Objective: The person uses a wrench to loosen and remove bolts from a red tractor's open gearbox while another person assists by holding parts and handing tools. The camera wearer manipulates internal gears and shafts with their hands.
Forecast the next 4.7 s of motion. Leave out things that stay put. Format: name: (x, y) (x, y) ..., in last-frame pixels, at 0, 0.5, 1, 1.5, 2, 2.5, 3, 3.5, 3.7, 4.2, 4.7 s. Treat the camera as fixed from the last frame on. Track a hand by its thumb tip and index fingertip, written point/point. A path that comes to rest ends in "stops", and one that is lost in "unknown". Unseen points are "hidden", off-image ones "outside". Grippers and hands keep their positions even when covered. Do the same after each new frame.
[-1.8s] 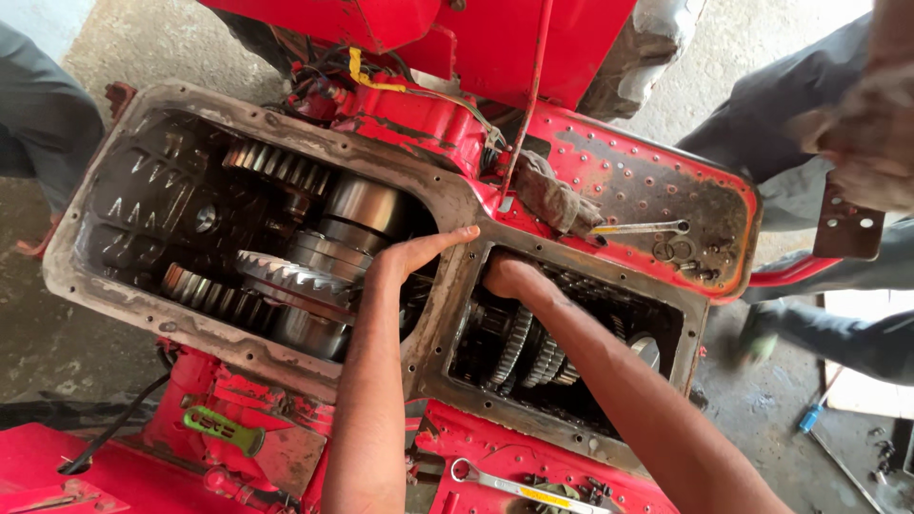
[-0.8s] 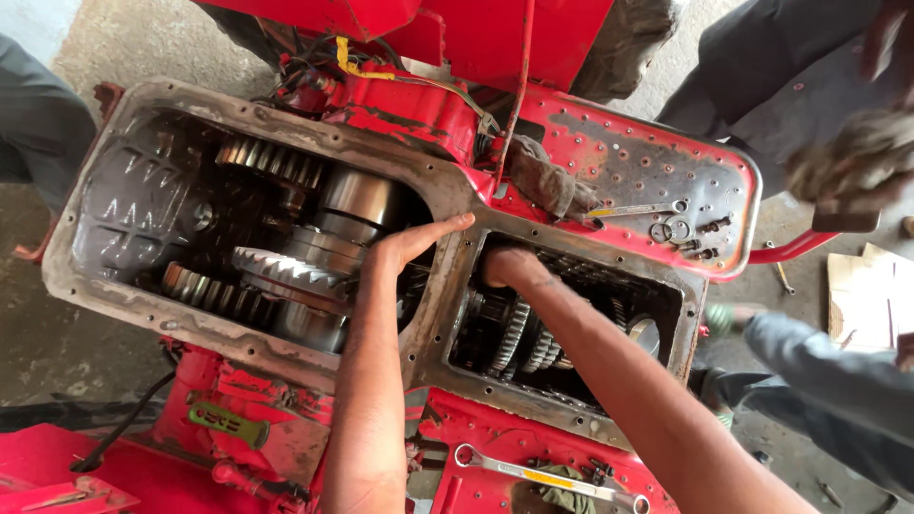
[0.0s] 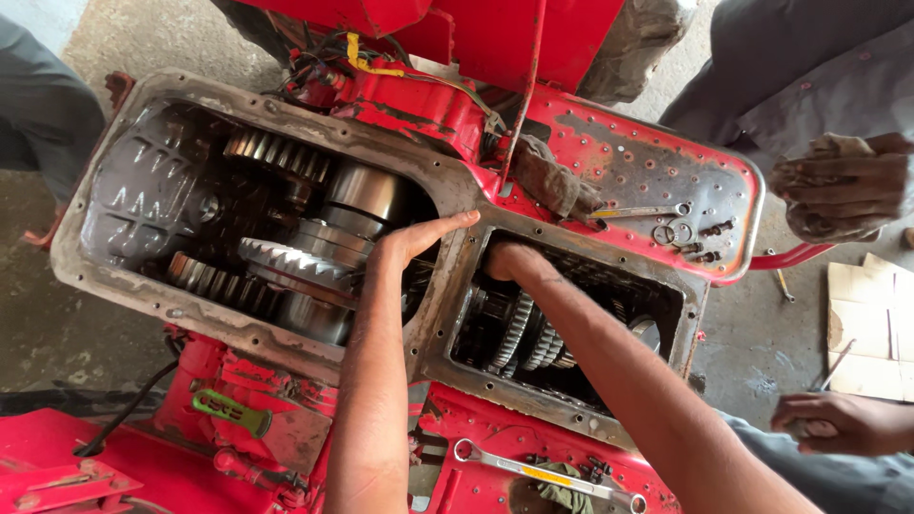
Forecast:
right hand: (487, 264)/(481, 262) (493, 275)/(489, 264) (487, 269)/(481, 264) (494, 273)/(485, 270) (482, 270)/(478, 270) (479, 263)/(476, 257) (503, 273)/(495, 275) (508, 276)/(497, 276) (505, 276)/(495, 276) stops

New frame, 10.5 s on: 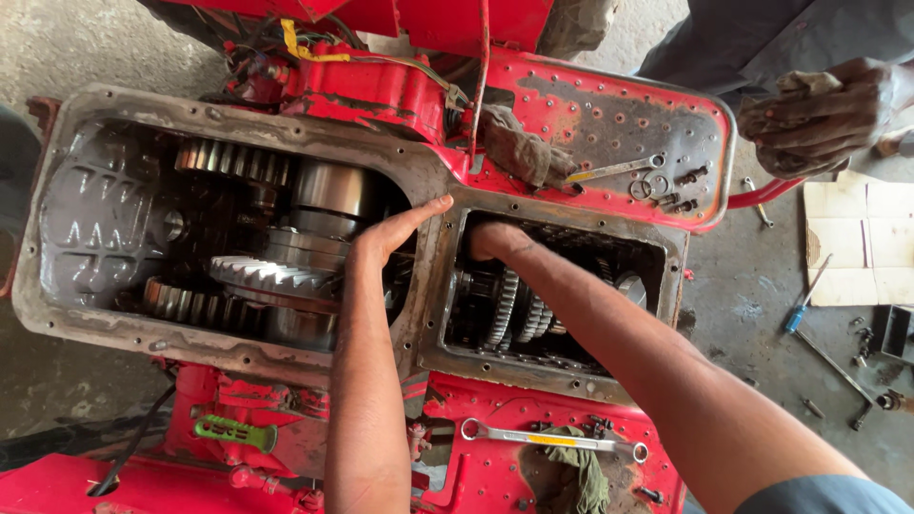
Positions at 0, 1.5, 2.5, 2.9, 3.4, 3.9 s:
left hand: (459, 196)/(434, 205) (457, 195)/(436, 202) (450, 196)/(438, 203) (446, 198)/(421, 208) (430, 173)/(410, 205) (435, 198)/(429, 211)
right hand: (472, 250)/(470, 246) (473, 252)/(470, 243) (524, 206)/(518, 179) (545, 125)/(555, 108) (462, 241)/(455, 232) (462, 238)/(454, 240)

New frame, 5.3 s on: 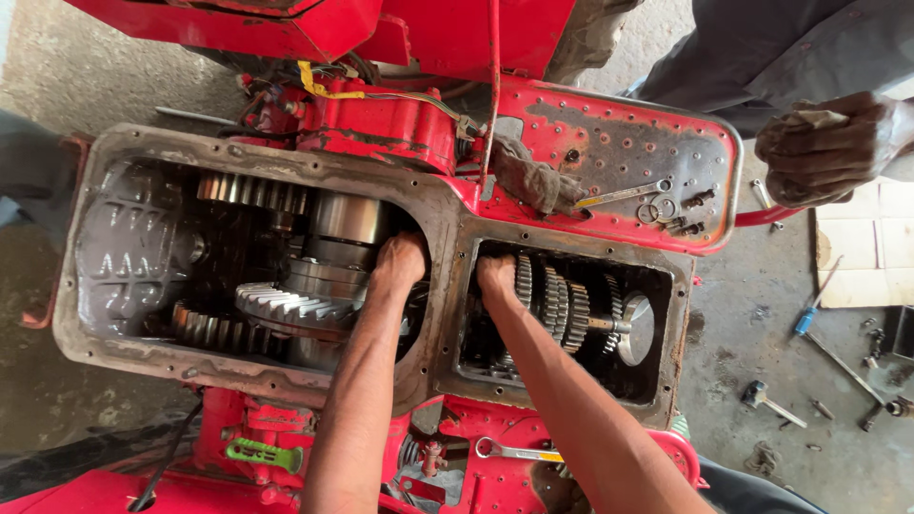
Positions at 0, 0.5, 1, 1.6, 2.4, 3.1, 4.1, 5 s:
long dark bolt: hidden hidden (466, 243) (491, 251) (372, 251) hidden hidden hidden
left hand: (423, 245)/(426, 241) (394, 235)/(392, 234) (437, 245)/(452, 242) (465, 253)/(479, 250) (366, 244)/(370, 247) (411, 253)/(405, 249) (411, 256)/(405, 254) (407, 238)/(402, 233)
right hand: (480, 267)/(476, 256) (478, 260)/(477, 248) (498, 237)/(489, 226) (513, 250)/(504, 242) (529, 208)/(530, 192) (530, 223)/(532, 209) (530, 220)/(532, 201) (575, 155)/(582, 135)

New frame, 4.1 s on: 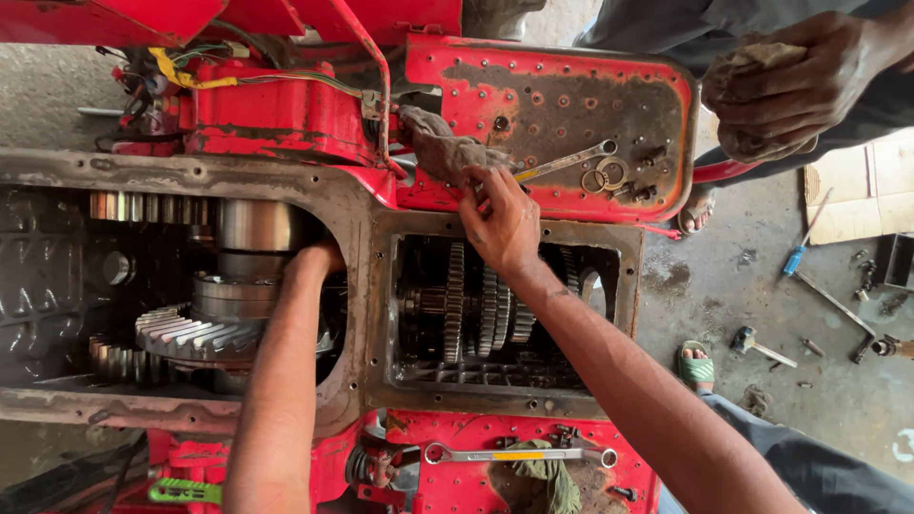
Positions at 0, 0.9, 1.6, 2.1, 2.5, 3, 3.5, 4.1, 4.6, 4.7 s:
large ring wrench with yellow label: (520, 455) (520, 455) (445, 425) (437, 426) (488, 340) (452, 277) (434, 290) (442, 273) stops
left hand: (361, 240)/(356, 237) (352, 221)/(348, 216) (328, 213)/(309, 191) (313, 264)/(299, 244) (343, 300)/(334, 275) (366, 325)/(401, 306) (339, 308)/(319, 286) (360, 307)/(324, 283) (411, 323)/(401, 286) (418, 319)/(409, 277)
right hand: (467, 192)/(467, 171) (517, 110)/(523, 86) (470, 429)/(470, 406) (467, 415)/(449, 396) (456, 252)/(456, 262) (486, 186)/(464, 193) (388, 277)/(413, 289) (403, 254)/(420, 278) (426, 259)/(413, 265) (444, 253)/(424, 260)

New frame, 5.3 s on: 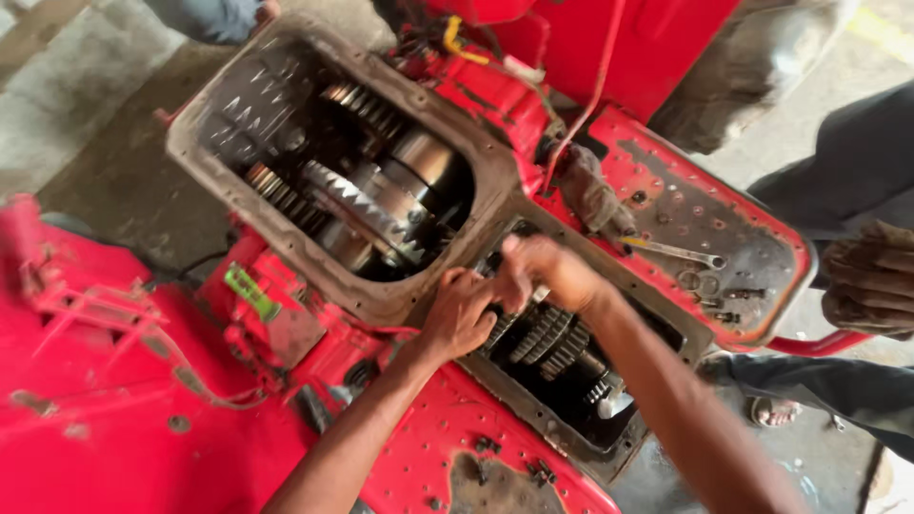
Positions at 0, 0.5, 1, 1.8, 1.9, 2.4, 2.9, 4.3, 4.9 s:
large ring wrench with yellow label: (538, 293) (529, 297) (533, 308) (531, 327) hidden hidden hidden (560, 277) (550, 297)
left hand: (491, 311)/(507, 285) (488, 302)/(504, 292) (490, 300)/(503, 299) (493, 305)/(502, 309) (501, 313)/(498, 313) (501, 313)/(499, 316) (500, 313)/(503, 308) (508, 307)/(530, 274) (502, 289)/(515, 288)
right hand: (535, 222)/(532, 260) (555, 196)/(552, 230) (506, 288)/(517, 318) (498, 327)/(502, 337) (486, 319)/(499, 351) (479, 317)/(492, 349) (492, 316)/(492, 351) (594, 191)/(586, 222) (524, 228)/(538, 278)

